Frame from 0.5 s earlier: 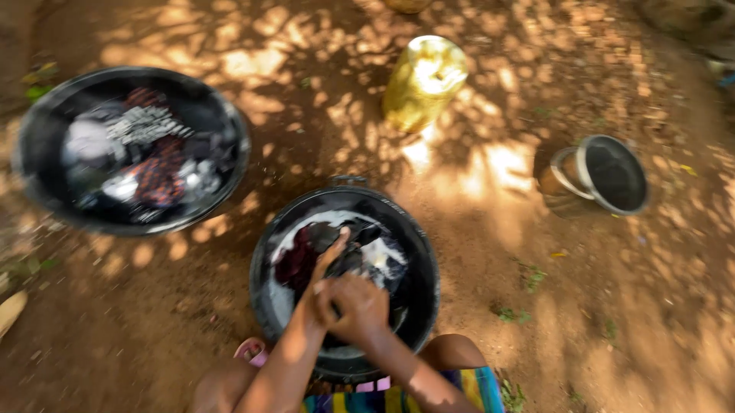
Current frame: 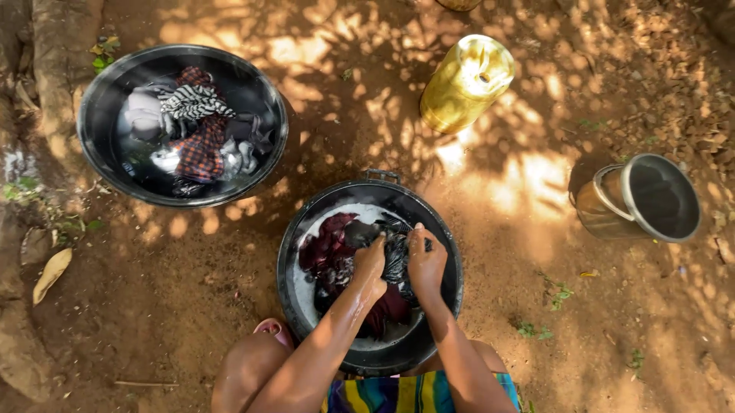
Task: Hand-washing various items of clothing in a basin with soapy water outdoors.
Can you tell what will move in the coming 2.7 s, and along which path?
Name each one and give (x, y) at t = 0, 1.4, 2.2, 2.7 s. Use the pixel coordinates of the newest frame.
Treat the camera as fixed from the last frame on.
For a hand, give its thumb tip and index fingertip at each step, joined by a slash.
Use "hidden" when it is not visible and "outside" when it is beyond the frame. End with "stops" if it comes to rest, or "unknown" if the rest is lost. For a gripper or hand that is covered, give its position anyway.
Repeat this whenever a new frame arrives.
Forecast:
black garment: (394, 255) (418, 239) (400, 235) (401, 241)
left hand: (389, 229)/(382, 246) (413, 248)/(390, 196) (369, 240)/(350, 235) (372, 222)/(362, 221)
right hand: (417, 228)/(408, 243) (426, 220)/(422, 207) (420, 209)/(427, 211) (439, 187)/(440, 205)

